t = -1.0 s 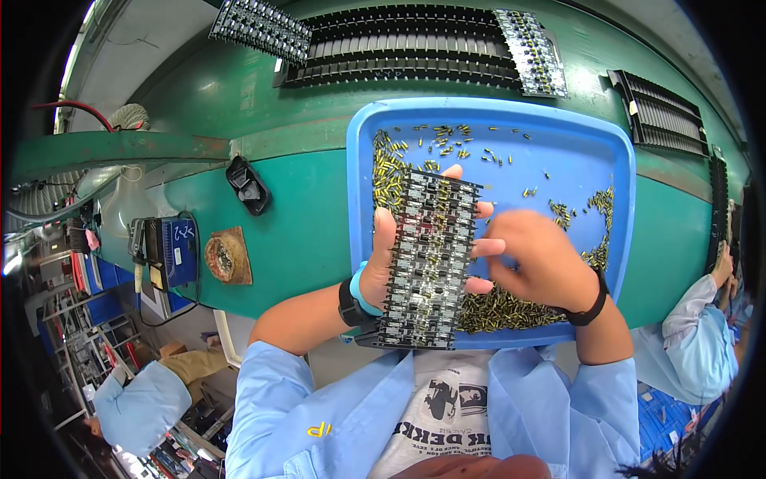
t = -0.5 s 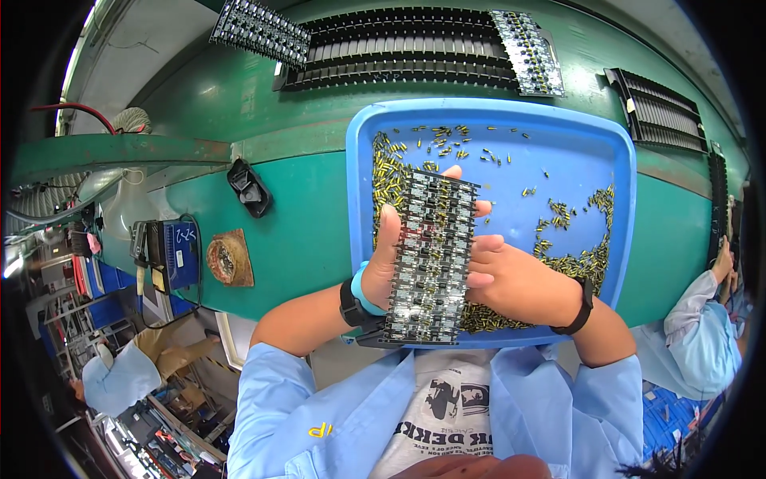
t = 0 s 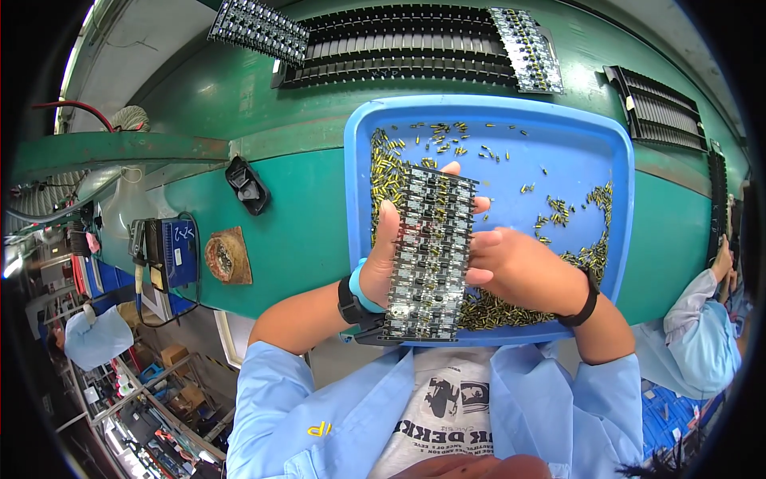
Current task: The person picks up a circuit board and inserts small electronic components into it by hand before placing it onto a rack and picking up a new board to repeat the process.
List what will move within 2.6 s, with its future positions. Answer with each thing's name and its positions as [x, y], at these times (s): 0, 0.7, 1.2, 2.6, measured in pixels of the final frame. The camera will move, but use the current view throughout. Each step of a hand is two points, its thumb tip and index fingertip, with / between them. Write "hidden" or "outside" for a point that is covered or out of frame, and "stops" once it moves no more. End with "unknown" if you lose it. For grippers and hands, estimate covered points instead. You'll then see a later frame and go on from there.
black circuit board panel: [431, 254] [439, 260] [448, 267] [448, 274]
small black and yellow capacitor: hidden [490, 224] [461, 241] hidden
left hand: [376, 194]/[453, 167] [400, 199]/[460, 178] [424, 212]/[477, 193] [431, 221]/[488, 207]
right hand: [485, 276]/[477, 271] [499, 228]/[494, 215] [494, 255]/[472, 240] [488, 275]/[470, 259]

